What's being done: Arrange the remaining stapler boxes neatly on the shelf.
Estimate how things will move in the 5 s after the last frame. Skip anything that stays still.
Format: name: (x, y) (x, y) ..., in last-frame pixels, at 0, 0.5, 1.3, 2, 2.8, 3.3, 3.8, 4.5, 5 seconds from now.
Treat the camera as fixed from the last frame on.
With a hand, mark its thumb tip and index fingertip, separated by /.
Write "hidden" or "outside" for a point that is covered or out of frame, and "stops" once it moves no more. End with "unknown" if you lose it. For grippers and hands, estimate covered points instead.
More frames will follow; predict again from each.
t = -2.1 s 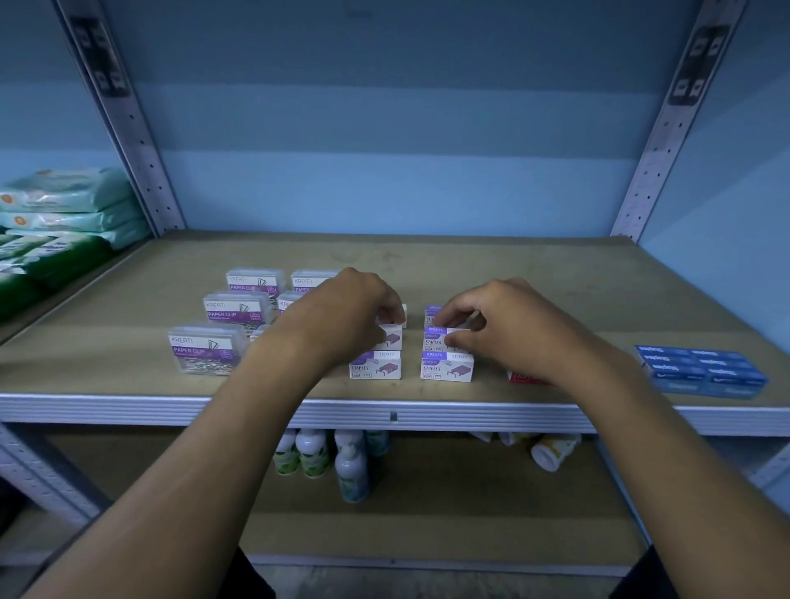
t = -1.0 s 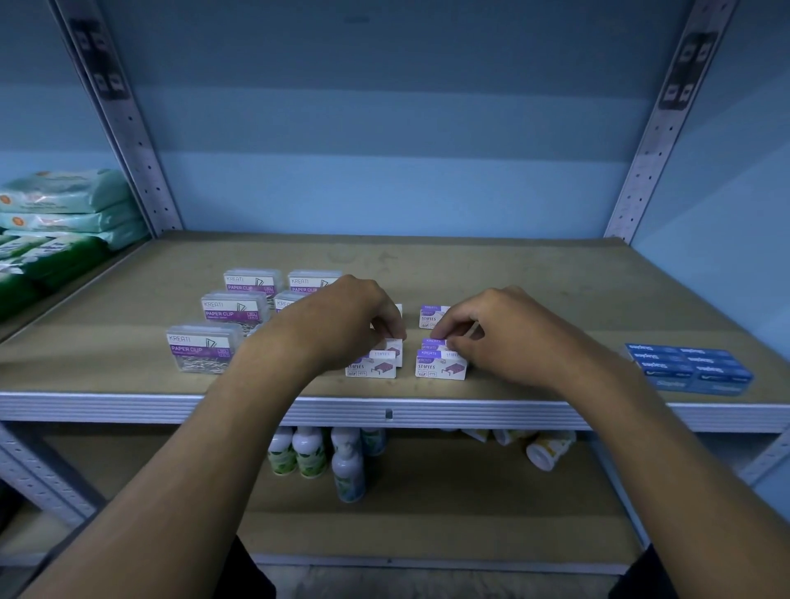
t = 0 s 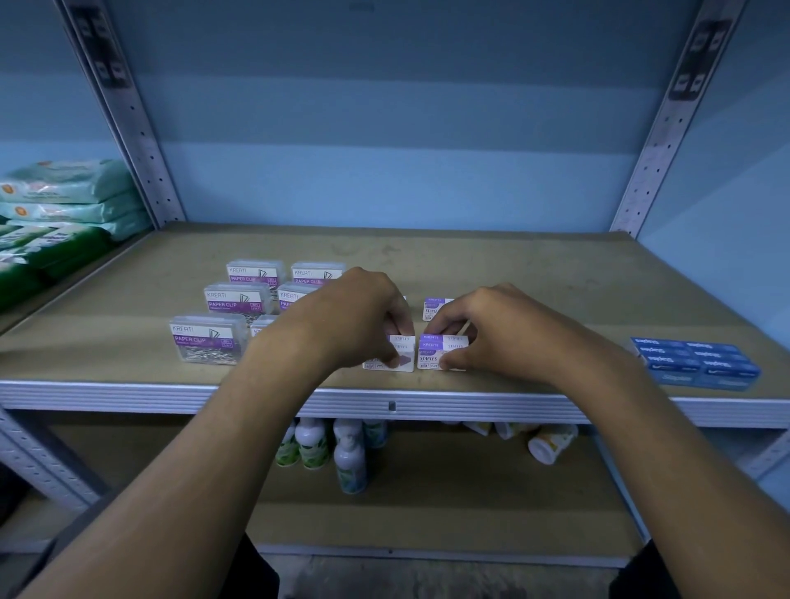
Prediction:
white and purple staple box: (394, 306) (394, 306) (394, 306) (390, 309) (401, 322) (399, 332) (401, 333) (400, 334) hidden
white and purple staple box: (442, 309) (442, 309) (442, 309) (442, 310) (444, 322) (440, 332) (441, 332) (443, 334) hidden
left hand: (402, 357)/(411, 331) (406, 355)/(413, 327) (403, 302)/(407, 274) (382, 304)/(404, 297) (394, 308)/(419, 304) (389, 315)/(414, 321) (419, 333)/(414, 323) (412, 358)/(414, 329) (410, 339)/(412, 295)
right hand: (439, 358)/(423, 337) (438, 360)/(423, 339) (446, 305)/(439, 283) (456, 302)/(439, 297) (455, 314)/(437, 310) (455, 317)/(431, 324) (425, 357)/(424, 323) (437, 363)/(419, 330) (417, 334)/(413, 303)

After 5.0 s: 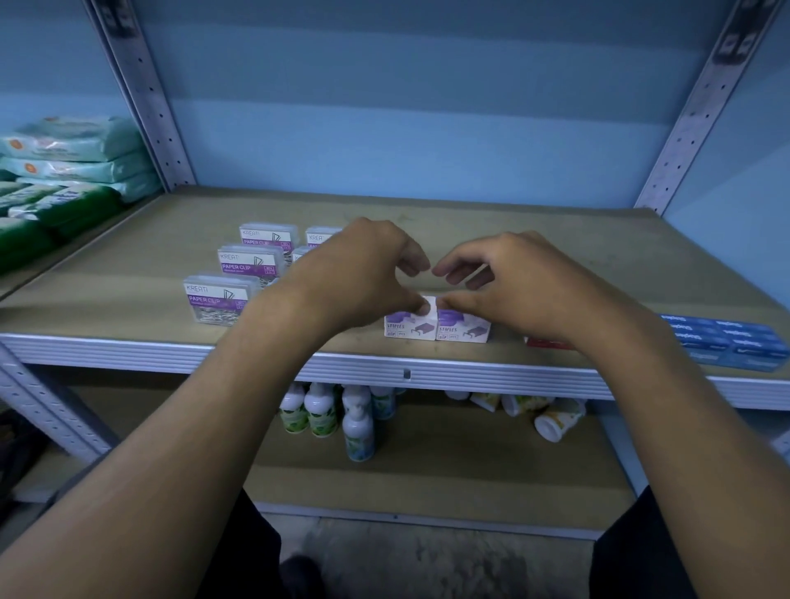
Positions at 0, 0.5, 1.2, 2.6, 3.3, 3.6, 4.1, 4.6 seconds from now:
clear paper clip box: (287, 300) (287, 300) (287, 300) (287, 300) (298, 305) (299, 304) (304, 308) (304, 308)
clear paper clip box: (251, 264) (249, 266) (246, 268) (236, 283) stops
clear paper clip box: (305, 254) (305, 254) (307, 265) (297, 282) (305, 279) stops
left hand: (429, 306)/(430, 262) (312, 258)/(314, 242) (257, 251)/(256, 234) (225, 263)/(250, 253) (240, 316)/(252, 255) (242, 315)/(256, 256) (249, 265)/(256, 242) (261, 235)/(257, 205)
right hand: (436, 301)/(432, 271) (378, 277)/(366, 256) (313, 259)/(298, 243) (302, 264)/(279, 264) (300, 323)/(294, 267) (296, 322)/(291, 268) (283, 268)/(299, 248) (317, 239)/(319, 220)

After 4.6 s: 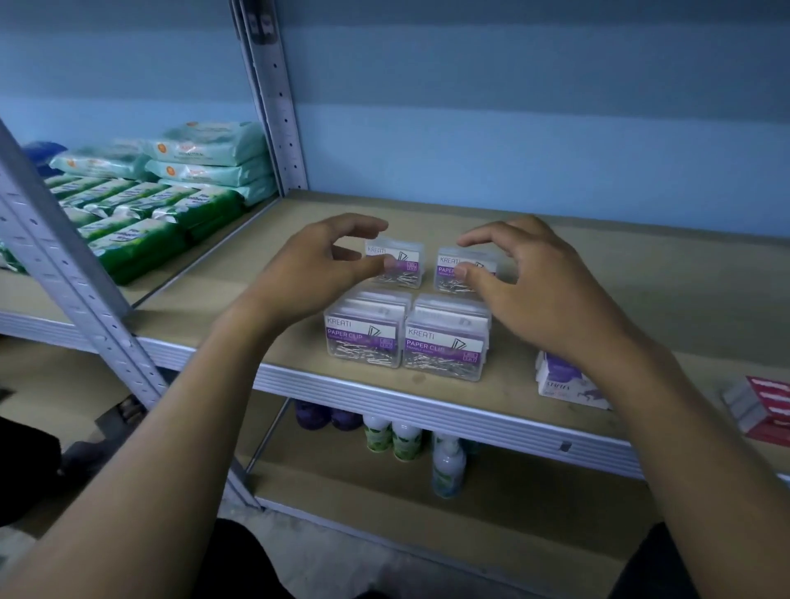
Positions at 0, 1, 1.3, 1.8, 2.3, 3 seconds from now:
clear paper clip box: (394, 263) (398, 266) (389, 266) (384, 286) stops
clear paper clip box: (465, 272) (466, 271) (454, 278) (452, 291) stops
left hand: (401, 257)/(393, 222) (385, 260)/(397, 243) (374, 256)/(391, 242) (372, 275)/(388, 261) (372, 274)/(387, 272) (391, 349)/(413, 276)
right hand: (461, 265)/(461, 242) (479, 269)/(463, 251) (468, 274)/(449, 254) (474, 283)/(449, 268) (475, 285)/(448, 285) (426, 371)/(422, 269)

